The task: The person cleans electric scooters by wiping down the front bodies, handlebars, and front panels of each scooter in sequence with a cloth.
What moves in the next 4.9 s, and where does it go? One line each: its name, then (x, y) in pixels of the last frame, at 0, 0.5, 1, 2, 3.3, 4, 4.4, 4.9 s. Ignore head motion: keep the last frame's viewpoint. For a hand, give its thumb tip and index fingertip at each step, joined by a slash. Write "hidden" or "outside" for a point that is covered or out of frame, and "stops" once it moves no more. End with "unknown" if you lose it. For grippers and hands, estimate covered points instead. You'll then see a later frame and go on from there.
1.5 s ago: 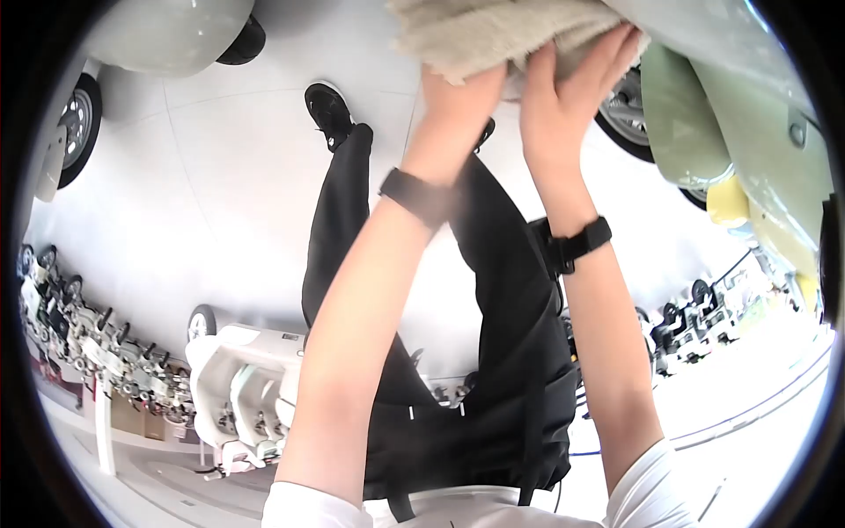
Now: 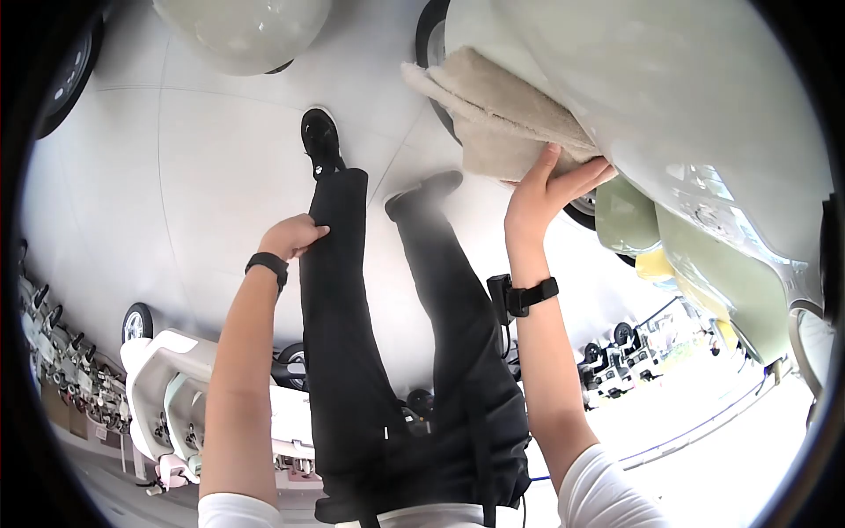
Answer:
beige cleaning cloth: (502, 116) (509, 117) (521, 116) (493, 82) hidden hidden hidden hidden
left hand: (323, 230)/(305, 244) (292, 213)/(287, 225) (528, 148)/(510, 82) (519, 63)/(503, 24) unknown
right hand: (550, 144)/(614, 147) (549, 143)/(609, 146) (579, 143)/(608, 134) (535, 142)/(610, 146) unknown

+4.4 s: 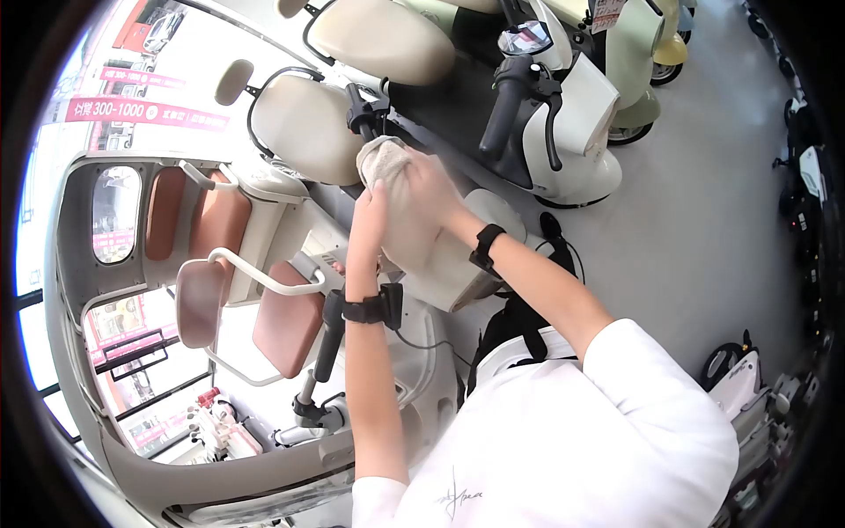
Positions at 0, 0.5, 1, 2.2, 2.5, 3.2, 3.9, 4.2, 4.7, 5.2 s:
beige cleaning cloth: (400, 198) (414, 236) (459, 256) (461, 262) (464, 260) (470, 242) (467, 248) (462, 242) (441, 259) (452, 283)
left hand: (382, 185)/(385, 190) (424, 283)/(424, 248) (455, 296)/(447, 288) (415, 318)/(409, 311) (424, 304)/(409, 288) (469, 287)/(453, 258) (495, 260)/(492, 233) (459, 285)/(436, 264) (439, 287)/(408, 276) (451, 299)/(429, 305)
right hand: (406, 172)/(403, 151) (447, 237)/(441, 212) (478, 286)/(469, 265) (470, 281)/(461, 272) (468, 263)/(456, 249) (471, 244)/(475, 215) (495, 229)/(493, 219) (462, 251)/(463, 221) (459, 263)/(448, 231) (481, 282)/(452, 269)

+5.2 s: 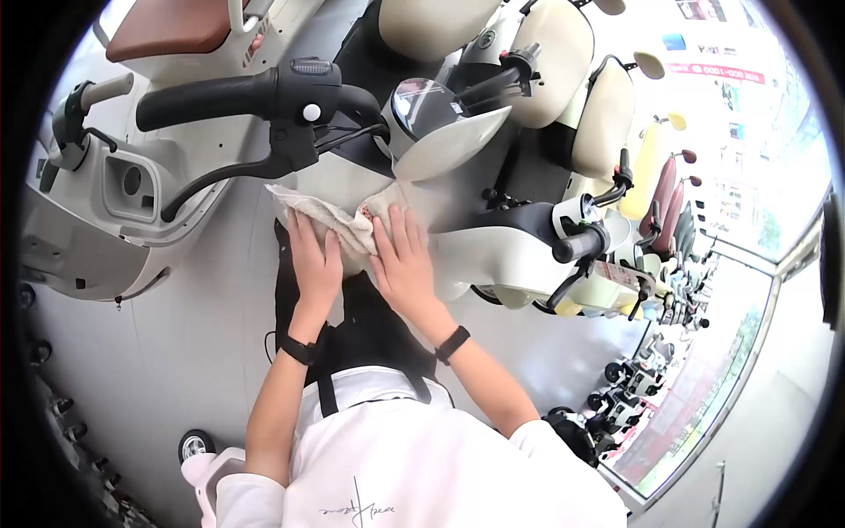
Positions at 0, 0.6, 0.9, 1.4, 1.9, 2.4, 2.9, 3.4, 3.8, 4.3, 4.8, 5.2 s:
beige cleaning cloth: (350, 222) (312, 228) (312, 226) (325, 235) (316, 212) (347, 206) (341, 239) (343, 247) (344, 239) (340, 247) (336, 259) (333, 256)
left hand: (325, 229)/(300, 201) (308, 218)/(291, 211) (311, 218)/(295, 207) (344, 250)/(328, 236) (346, 230)/(339, 207) (379, 224)/(371, 215) (313, 233)/(302, 225) (318, 247)/(313, 245) (322, 233)/(306, 231) (319, 249)/(312, 246) (324, 262)/(320, 257) (316, 243)/(310, 238)
right hand: (370, 257)/(374, 218) (310, 253)/(290, 234) (300, 234)/(284, 214) (329, 246)/(310, 225) (379, 252)/(406, 217) (412, 267)/(404, 244) (379, 253)/(406, 242) (364, 256)/(387, 238) (352, 252)/(385, 235) (355, 250)/(383, 236) (358, 247)/(361, 236) (346, 258)/(351, 242)

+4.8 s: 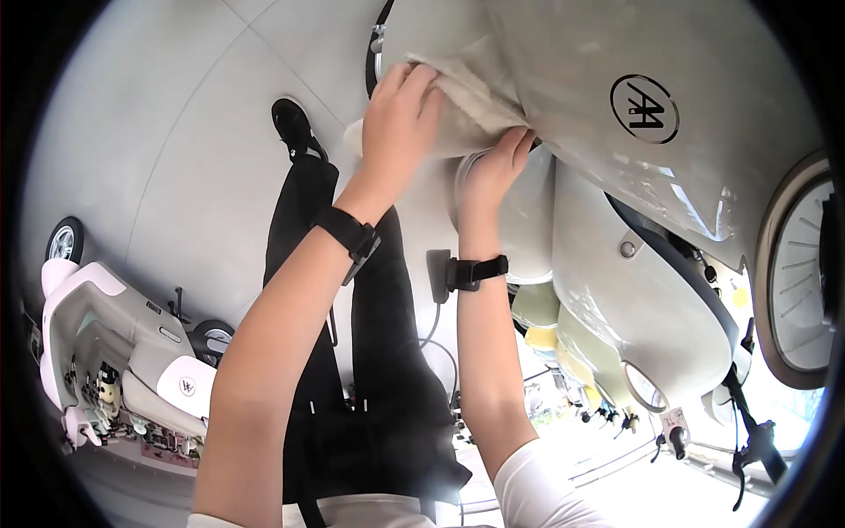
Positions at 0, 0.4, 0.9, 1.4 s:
beige cleaning cloth: (456, 106) (471, 98) (464, 95) (460, 106)
left hand: (436, 90)/(434, 73) (472, 38)/(472, 18) (472, 26)/outside (497, 59)/(516, 21)
right hand: (518, 129)/(523, 115) (493, 126)/(522, 109) (492, 100)/(511, 91) (510, 94)/(527, 87)

